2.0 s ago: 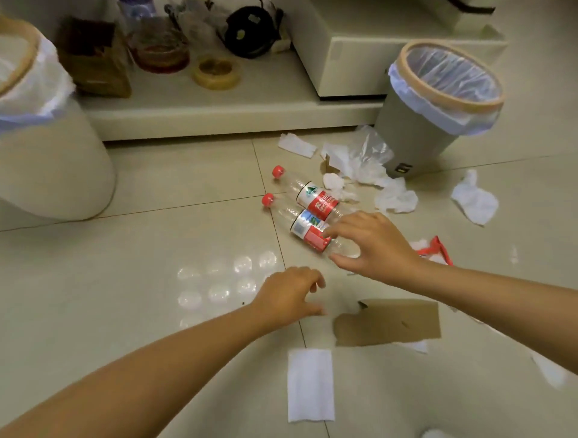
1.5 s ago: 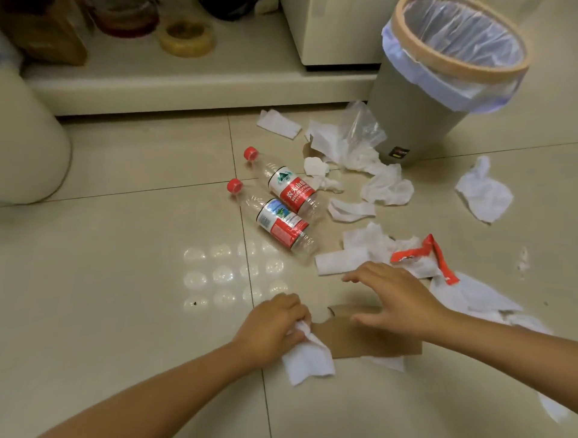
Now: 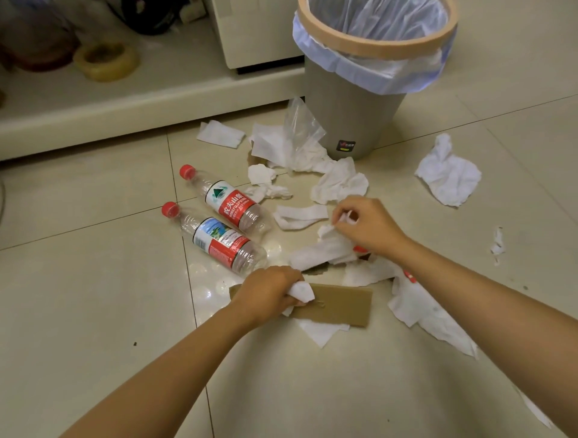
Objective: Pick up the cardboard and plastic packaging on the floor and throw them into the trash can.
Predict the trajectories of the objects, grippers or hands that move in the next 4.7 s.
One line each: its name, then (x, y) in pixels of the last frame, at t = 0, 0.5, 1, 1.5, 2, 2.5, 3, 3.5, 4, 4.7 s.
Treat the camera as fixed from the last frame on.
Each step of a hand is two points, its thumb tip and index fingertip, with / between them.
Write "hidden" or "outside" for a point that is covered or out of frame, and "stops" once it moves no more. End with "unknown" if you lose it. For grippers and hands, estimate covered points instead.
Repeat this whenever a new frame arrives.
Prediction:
brown cardboard sheet: (321, 303) (335, 295) (333, 297) (326, 275) (311, 241) (199, 163) outside outside outside outside
flat rectangular white tissue: (299, 294) (321, 280) (317, 284) (303, 271) (276, 226) (153, 143) outside outside outside hidden
long crumpled white tissue: (330, 247) (345, 249) (336, 262) (338, 216) (322, 155) (195, 56) outside outside outside outside
torn red cardboard strip: (384, 262) (384, 262) (384, 262) (348, 241) (356, 238) (332, 266) stops
left hand: (306, 298)/(304, 284) (322, 291)/(318, 240) (322, 291)/(308, 269) (313, 282)/(304, 265) (285, 241)/(280, 225) (161, 162)/(157, 143) outside outside outside outside
right hand: (338, 221)/(333, 224) (358, 250)/(348, 238) (344, 263)/(331, 255) (336, 213)/(333, 194) (322, 165)/(321, 156) (224, 76)/(227, 57) outside outside outside outside

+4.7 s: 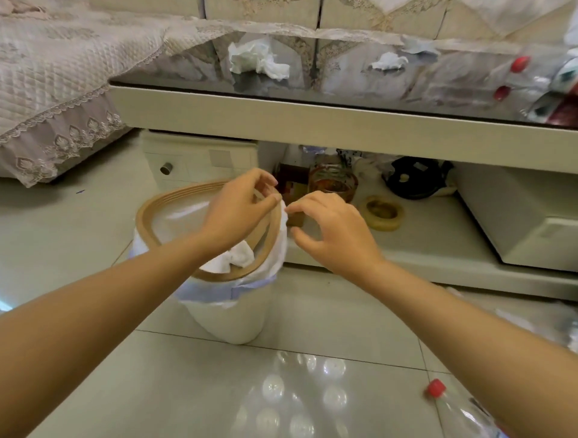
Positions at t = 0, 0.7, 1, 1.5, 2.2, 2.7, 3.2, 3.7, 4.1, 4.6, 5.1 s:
clear plastic packaging: outside outside outside outside (554, 340) (553, 369) (540, 364) (455, 330) (443, 355) stops
small folded white tissue: (467, 308) (467, 308) (467, 308) (508, 322) (520, 357) (520, 358) hidden hidden hidden hidden hidden
white tissue with brown cardboard scrap: (537, 350) (537, 350) (537, 350) (537, 350) (541, 361) (535, 362) (517, 334) (456, 274) (376, 207) (228, 193) (363, 264)
crumpled white tissue: outside outside outside outside outside outside (565, 389) (483, 307) (393, 235) (241, 218) (376, 261)
folded white tissue strip: outside outside outside outside outside outside outside (506, 332) (414, 269) (251, 240) hidden
small white tissue wad: (526, 380) (526, 380) (526, 380) (526, 380) (530, 366) (529, 365) hidden hidden hidden hidden hidden
left hand: (280, 194)/(279, 185) (498, 340)/(480, 299) (514, 359)/(477, 300) (555, 398)/(550, 327) (530, 372)/(551, 344) (540, 376)/(550, 355) (531, 345)/(537, 336) (467, 285)/(472, 276) (382, 219)/(384, 206) (227, 195)/(231, 184) (257, 185)/(252, 176)
right hand: (294, 228)/(286, 211) outside/(575, 379) outside outside outside outside/(575, 427) outside (503, 330)/(500, 326) (408, 253)/(408, 249) (246, 209)/(240, 208) (268, 221)/(252, 218)

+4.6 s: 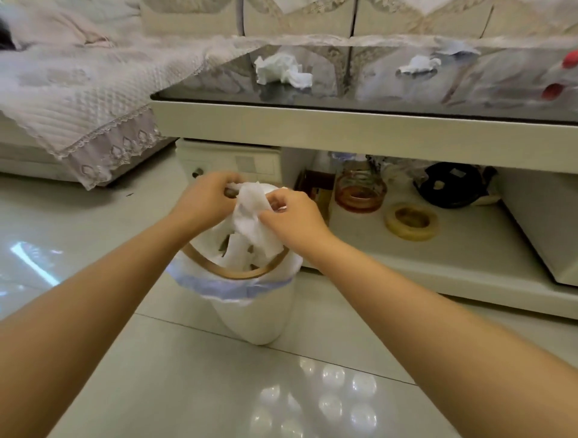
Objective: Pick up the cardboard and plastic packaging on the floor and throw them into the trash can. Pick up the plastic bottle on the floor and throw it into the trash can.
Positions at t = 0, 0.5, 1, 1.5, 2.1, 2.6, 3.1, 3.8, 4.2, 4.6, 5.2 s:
clear plastic packaging: (478, 381) (478, 381) (478, 381) (478, 381) (478, 381) (495, 380) (492, 363) (382, 206) (329, 229) (329, 229) hidden
white tissue with brown cardboard scrap: (248, 197) (382, 272) (382, 272) (382, 272) (382, 272) (382, 272) (382, 272) hidden hidden hidden hidden
crumpled white tissue: (259, 221) (397, 270) (397, 270) (397, 270) (397, 270) (397, 270) (397, 270) hidden hidden hidden hidden
small twisted white tissue: outside outside outside outside outside outside outside (470, 212) hidden hidden hidden
white trash can with tan rim: (239, 269) (239, 269) (238, 257) (315, 267) (359, 274) stops
left hand: (246, 198)/(250, 189) (275, 189)/(271, 181) (307, 229)/(290, 237) (404, 246)/(384, 255) (530, 344)/(524, 319) (491, 396)/(508, 376) (511, 362)/(508, 356) (420, 199)/(410, 169) (481, 252)/(483, 233) outside/(511, 414) outside
right hand: (262, 212)/(257, 210) (283, 224)/(268, 220) (314, 245)/(304, 244) (444, 321)/(434, 320) outside/(568, 389) outside/(566, 408) outside/(575, 435) (498, 217)/(483, 198) (544, 306)/(534, 286) outside outside

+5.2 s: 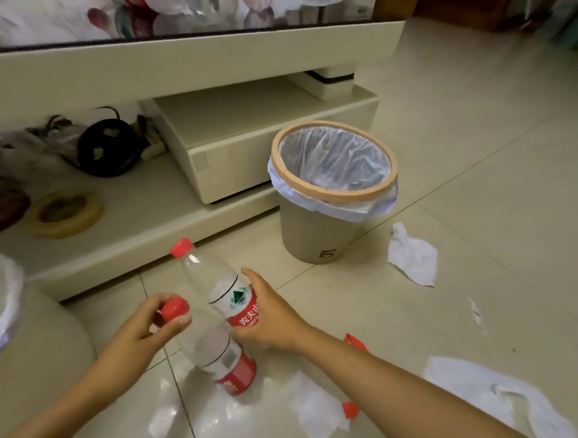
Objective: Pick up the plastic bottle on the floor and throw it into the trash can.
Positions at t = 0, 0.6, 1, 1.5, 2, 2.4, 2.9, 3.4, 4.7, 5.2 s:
water bottle with red label and green logo: (226, 294) (324, 102) (341, 138) (309, 171) stops
water bottle with red and blue picture label: (217, 352) (265, 146) (289, 88) (299, 169) (301, 182) (301, 182) (301, 182) hidden hidden hidden
wide crumpled white tissue: (413, 256) (413, 256) (413, 256) (413, 256) (413, 256) (413, 256) (388, 278) (424, 349) (376, 295) (62, 254)
large torn white tissue: (492, 393) (492, 393) (492, 393) (492, 393) (492, 393) (492, 393) (492, 393) (492, 393) (428, 338) (141, 284)
left hand: (198, 320)/(190, 303) (251, 85)/(238, 72) (270, 4)/(256, 11) (317, 157)/(315, 153) (373, 250)/(369, 238) (385, 288)/(382, 275) (362, 309)/(361, 294) (411, 348)/(407, 336) (364, 295)/(372, 291) (58, 235)/(81, 223)
right hand: (228, 330)/(241, 266) (318, 121)/(355, 94) (324, 155)/(362, 117) (340, 153)/(353, 134) (406, 244)/(405, 235) (391, 282)/(395, 265) (388, 295)/(387, 291) (473, 349)/(466, 347) (423, 338)/(413, 313) (141, 271)/(128, 248)

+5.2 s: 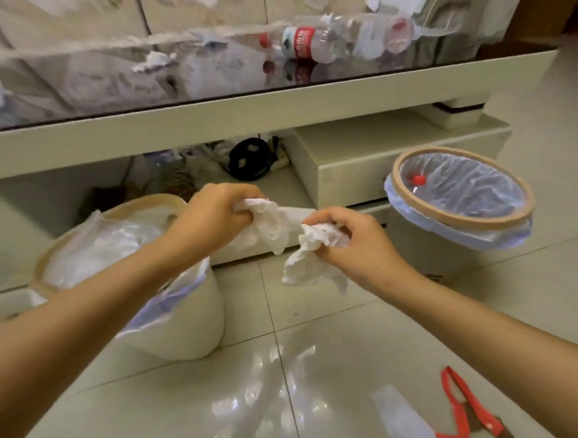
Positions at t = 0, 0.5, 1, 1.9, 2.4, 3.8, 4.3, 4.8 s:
torn red cardboard strip: (468, 406) (468, 406) (468, 406) (458, 407) (412, 412) (481, 352) (290, 319) (245, 319)
wide crumpled white tissue: (265, 224) (101, 231) (102, 269) stops
large torn white tissue: (313, 253) (134, 232) (113, 258) stops
flat angular white tissue: (400, 413) (400, 413) (400, 413) (415, 432) hidden (481, 362) (286, 335) (230, 345)
tiny white tissue scrap: outside outside outside outside outside (548, 372) (344, 337) (278, 297)
left hand: (257, 212)/(269, 207) (83, 234)/(111, 207) (220, 219)/(223, 212) (407, 423)/(423, 391) (409, 410)/(411, 401) (475, 345)/(486, 344) (283, 315)/(295, 311) (227, 321)/(238, 318)
right hand: (307, 246)/(302, 228) (129, 221)/(139, 195) (223, 248)/(217, 235) (449, 435)/(474, 388) (420, 431)/(417, 405) (546, 388)/(541, 369) (345, 345)/(342, 338) (273, 298)/(271, 292)

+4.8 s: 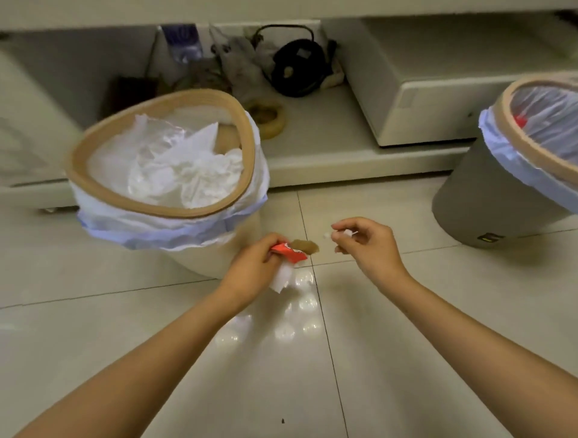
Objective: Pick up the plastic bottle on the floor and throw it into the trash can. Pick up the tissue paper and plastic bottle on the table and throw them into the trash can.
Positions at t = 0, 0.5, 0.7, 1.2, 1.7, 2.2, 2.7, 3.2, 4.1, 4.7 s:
torn red cardboard strip: (293, 250) (200, 94) (176, 154) stops
flat angular white tissue: (282, 274) (185, 120) (194, 169) hidden hidden hidden hidden hidden hidden hidden
tiny white tissue scrap: (340, 234) (173, 36) (214, 123) hidden hidden hidden hidden hidden hidden hidden
left hand: (282, 250)/(295, 249) (169, 73)/(177, 47) (169, 122)/(156, 64) (228, 104)/(232, 96) outside outside outside outside outside outside
right hand: (334, 234)/(334, 227) (193, 52)/(185, 41) (206, 95)/(185, 86) (268, 89)/(256, 75) outside outside outside outside outside outside

